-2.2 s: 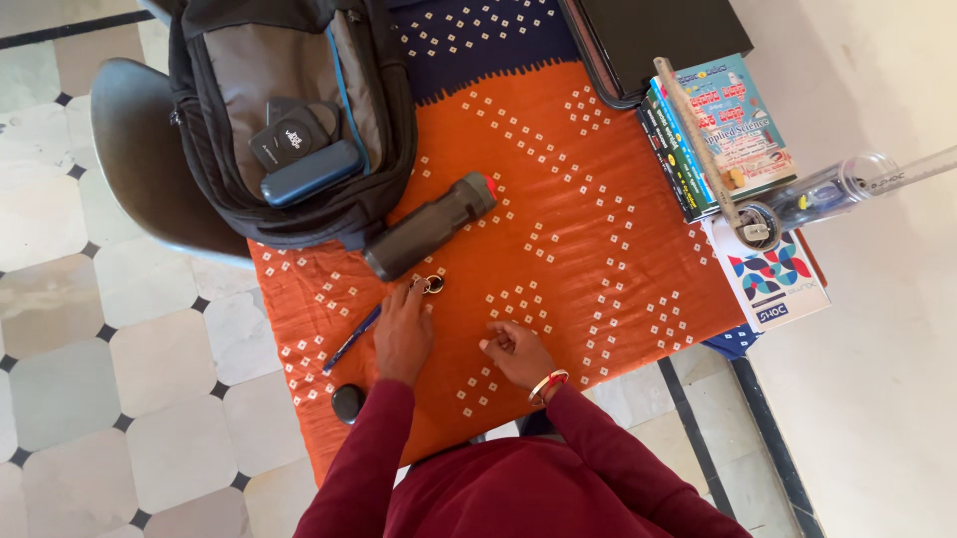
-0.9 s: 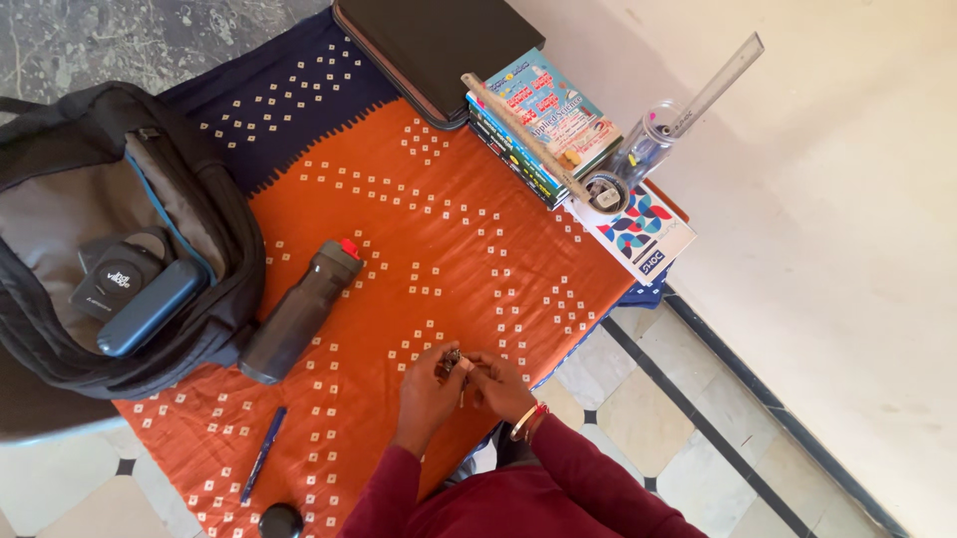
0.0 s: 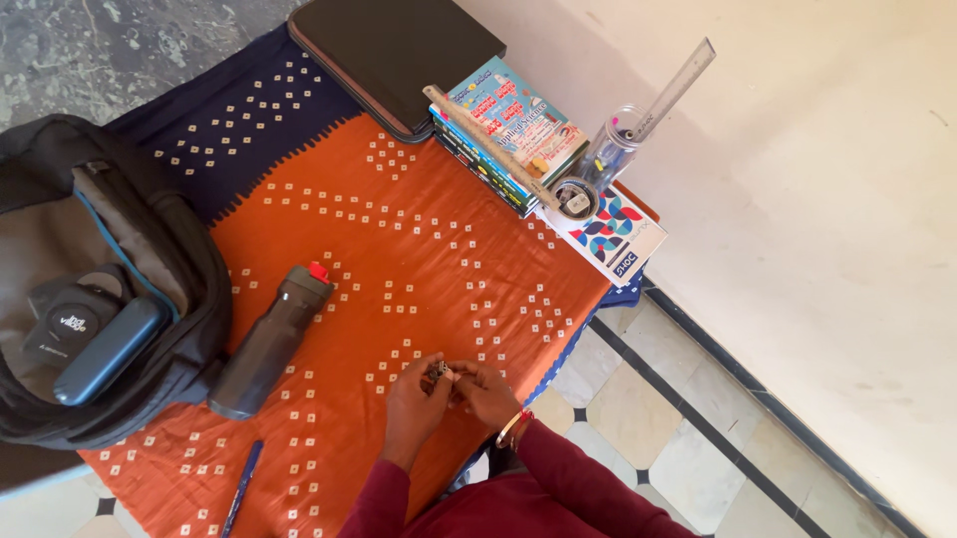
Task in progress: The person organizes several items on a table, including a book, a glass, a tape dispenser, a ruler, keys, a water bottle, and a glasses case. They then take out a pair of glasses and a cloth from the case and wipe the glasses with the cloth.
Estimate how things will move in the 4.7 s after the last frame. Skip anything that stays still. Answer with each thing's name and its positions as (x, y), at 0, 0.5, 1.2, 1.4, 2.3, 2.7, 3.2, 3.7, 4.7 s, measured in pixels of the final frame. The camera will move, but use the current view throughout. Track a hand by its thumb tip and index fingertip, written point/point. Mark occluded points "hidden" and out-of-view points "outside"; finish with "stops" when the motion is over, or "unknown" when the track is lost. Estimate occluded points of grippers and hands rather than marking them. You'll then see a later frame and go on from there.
bunch of keys on a ring: (443, 372) (493, 339) (589, 262) (594, 250) (600, 243) (599, 250) (606, 249) (588, 259) (588, 243)
left hand: (450, 372)/(439, 355) (497, 339)/(490, 321) (587, 278)/(574, 257) (611, 254)/(598, 234) (612, 252)/(598, 233) (608, 254)/(595, 245) (618, 256)/(610, 240) (597, 269)/(589, 260) (590, 253)/(583, 231)
right hand: (455, 376)/(442, 368) (500, 332)/(489, 332) (588, 264)/(589, 252) (599, 243)/(601, 238) (610, 241)/(604, 220) (607, 250)/(600, 224) (612, 245)/(605, 220) (602, 248)/(597, 229) (597, 242)/(592, 234)

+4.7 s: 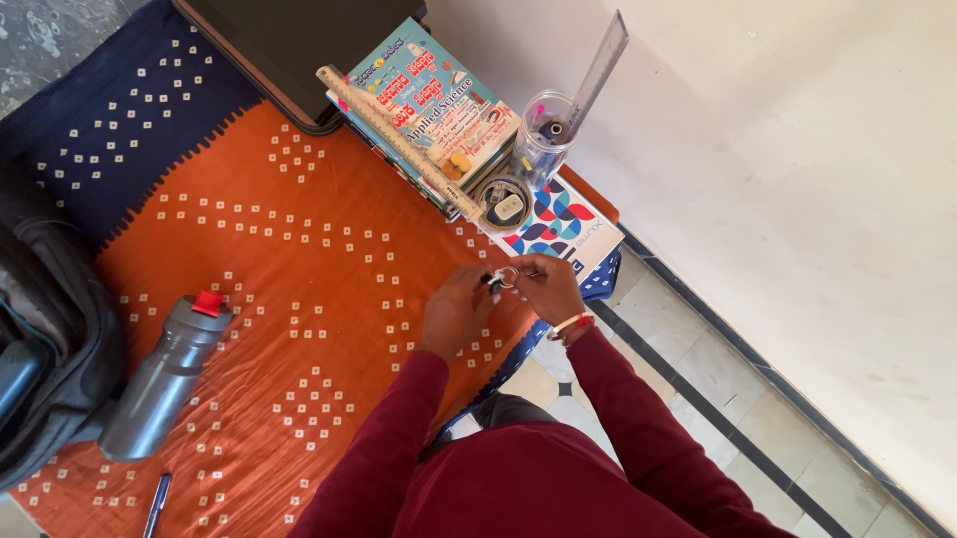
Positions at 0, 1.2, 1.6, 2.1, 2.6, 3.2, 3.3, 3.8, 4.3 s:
bunch of keys on a ring: (498, 279) (482, 246) (477, 244) (474, 239) (473, 239) (475, 237) (474, 235) (473, 240) (481, 239)
left hand: (494, 295)/(487, 269) (466, 239)/(461, 231) (461, 239)/(456, 239) (454, 233)/(446, 237) (484, 255)/(490, 241) (467, 249)/(464, 220) (461, 249)/(453, 214) (458, 236)/(445, 220) (398, 290)/(387, 276)
right hand: (511, 275)/(510, 263) (489, 264)/(490, 247) (486, 270)/(491, 243) (483, 276)/(494, 238) (494, 271)/(494, 246) (479, 275)/(482, 243) (477, 274)/(482, 243) (478, 285)/(486, 249) (463, 315)/(463, 291)

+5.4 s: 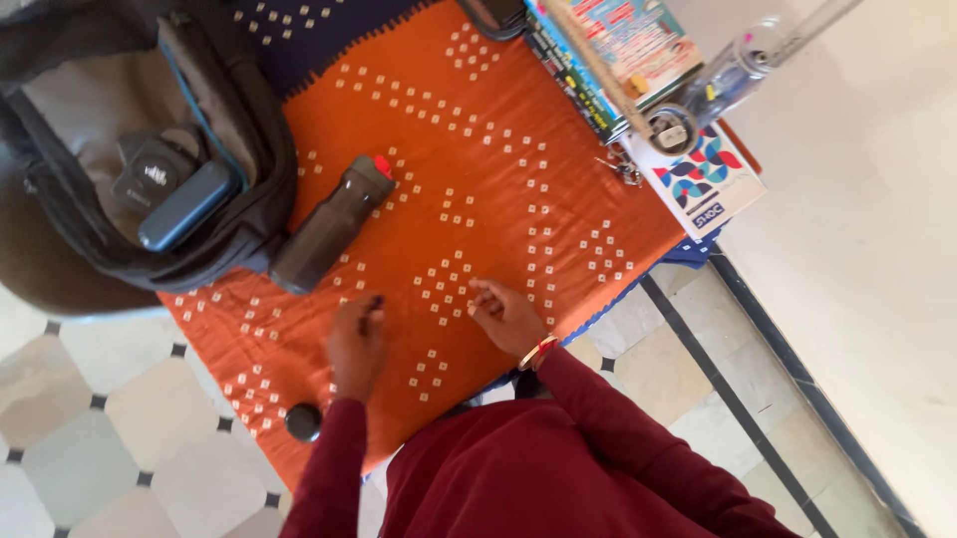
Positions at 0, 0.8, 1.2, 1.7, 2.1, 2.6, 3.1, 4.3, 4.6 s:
blue pen: (369, 312) (607, 232) (649, 190) (682, 145) (657, 104) (649, 83) (639, 81) (629, 89) (629, 89)
small black earbud case: (304, 421) hidden hidden hidden hidden hidden hidden (316, 416) (326, 384)
left hand: (377, 307)/(374, 295) (582, 228)/(580, 221) (625, 154)/(620, 141) (663, 112)/(660, 101) (636, 66)/(629, 63) (619, 48)/(612, 39) (620, 48)/(608, 30) (330, 405)/(298, 395) (346, 375)/(297, 366)
right hand: (472, 310)/(472, 286) (635, 240)/(634, 231) (670, 220)/(673, 209) (704, 182)/(708, 173) (682, 131)/(691, 120) (679, 95)/(686, 89) (675, 97)/(687, 84) (446, 319)/(442, 306) (432, 331)/(430, 317)

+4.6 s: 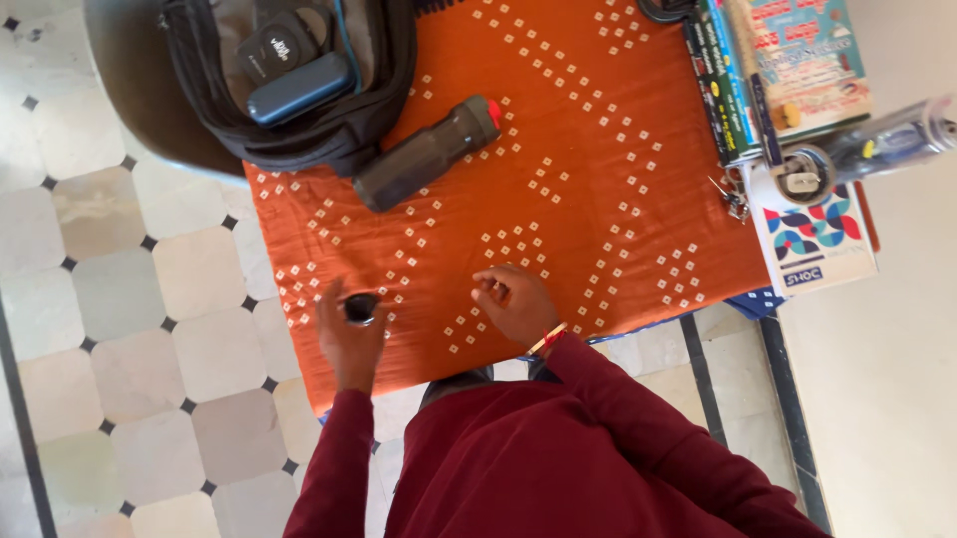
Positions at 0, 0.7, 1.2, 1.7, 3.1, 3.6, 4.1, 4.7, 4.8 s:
small black earbud case: (359, 308) (656, 277) (723, 256) (763, 242) (786, 225) (746, 230) (741, 245) (747, 237) (747, 235)
left hand: (381, 307)/(341, 283) (682, 301)/(681, 258) (749, 271)/(765, 232) (780, 248)/(797, 222) (772, 238)/(781, 207) (764, 240)/(769, 214) (777, 255)/(793, 216) (756, 244)/(766, 220) (755, 245)/(764, 219)
right hand: (477, 296)/(478, 282) (673, 275)/(678, 271) (743, 274)/(762, 260) (784, 262)/(811, 245) (799, 239)/(842, 223) (783, 246)/(784, 232) (772, 254)/(775, 241) (766, 248)/(790, 248) (769, 246)/(792, 243)

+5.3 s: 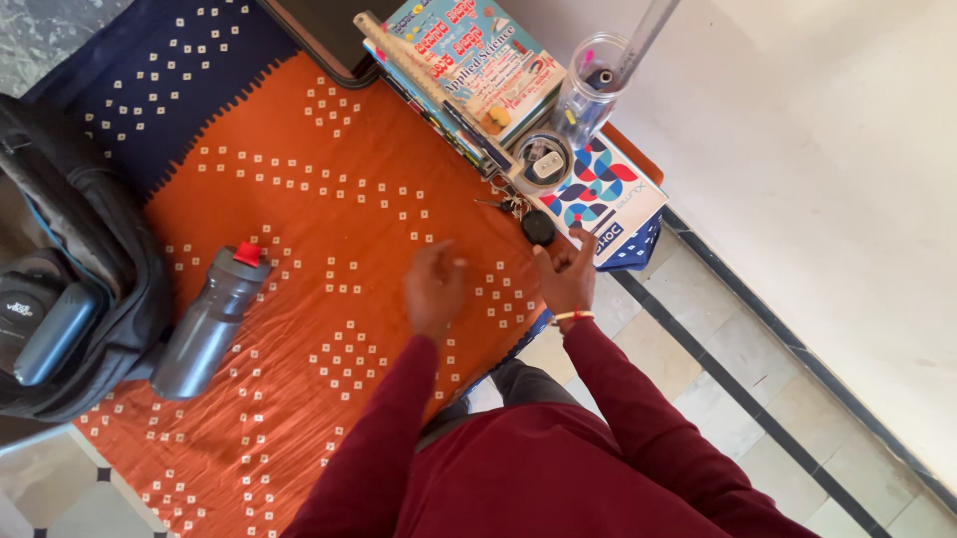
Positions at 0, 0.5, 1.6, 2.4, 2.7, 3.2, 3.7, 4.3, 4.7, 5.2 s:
grey water bottle with red cap: (211, 323) (205, 326) (534, 263) (639, 157) (640, 139) (634, 128) (626, 130) (642, 108) stops
left hand: (460, 263)/(449, 243) (256, 306)/(207, 260) (547, 292)/(528, 222) (619, 175)/(629, 118) (625, 159)/(632, 97) (627, 155)/(626, 96) (587, 176)/(588, 137) (535, 211)/(528, 189) (417, 314)/(409, 301) (298, 458)/(294, 444)
right hand: (539, 250)/(569, 233) (483, 296)/(499, 279) (517, 299)/(568, 234) (615, 169)/(689, 138) (618, 149)/(700, 116) (619, 148)/(692, 101) (608, 158)/(677, 115) (579, 223)/(623, 208) (423, 379)/(415, 364) (310, 502)/(305, 479)

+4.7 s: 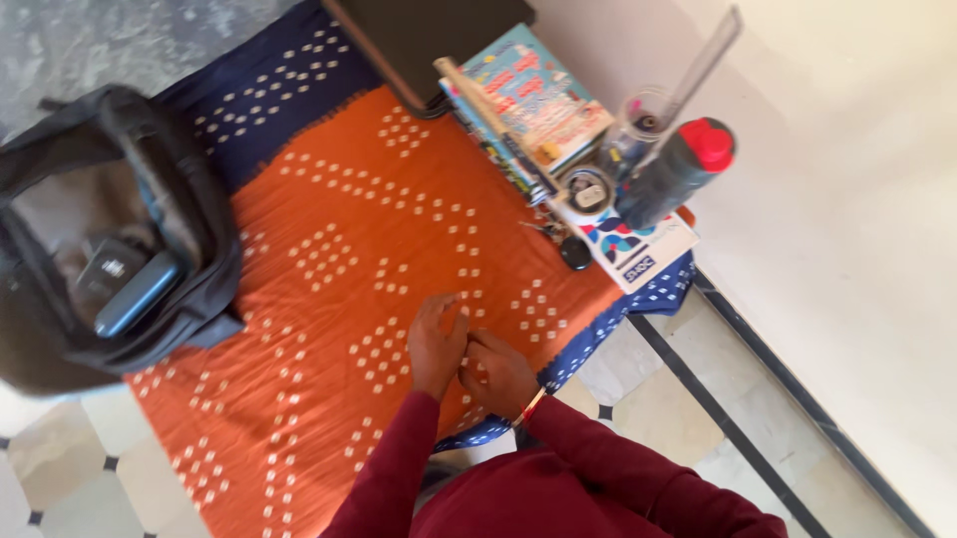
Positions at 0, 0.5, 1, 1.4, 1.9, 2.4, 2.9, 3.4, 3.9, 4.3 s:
dark blue glasses case: (138, 294) (138, 294) (138, 294) (138, 294) (141, 265) (242, 288) (338, 296) (424, 282) (477, 277) (463, 272)
left hand: (463, 312)/(457, 300) (332, 438)/(330, 424) (268, 442)/(261, 428) (179, 318)/(168, 310) (150, 288)/(104, 263) (218, 309)/(205, 274) (314, 300)/(326, 294) (410, 280)/(426, 275) (467, 279)/(464, 263) (422, 264)/(438, 260)
right hand: (462, 371)/(457, 355) (339, 479)/(337, 457) (286, 457)/(290, 425) (271, 389)/(273, 361) (273, 368)/(277, 345) (316, 272)/(331, 267) (340, 317)/(352, 285) (415, 304)/(433, 268) (496, 266)/(504, 246) (490, 292)/(498, 274)

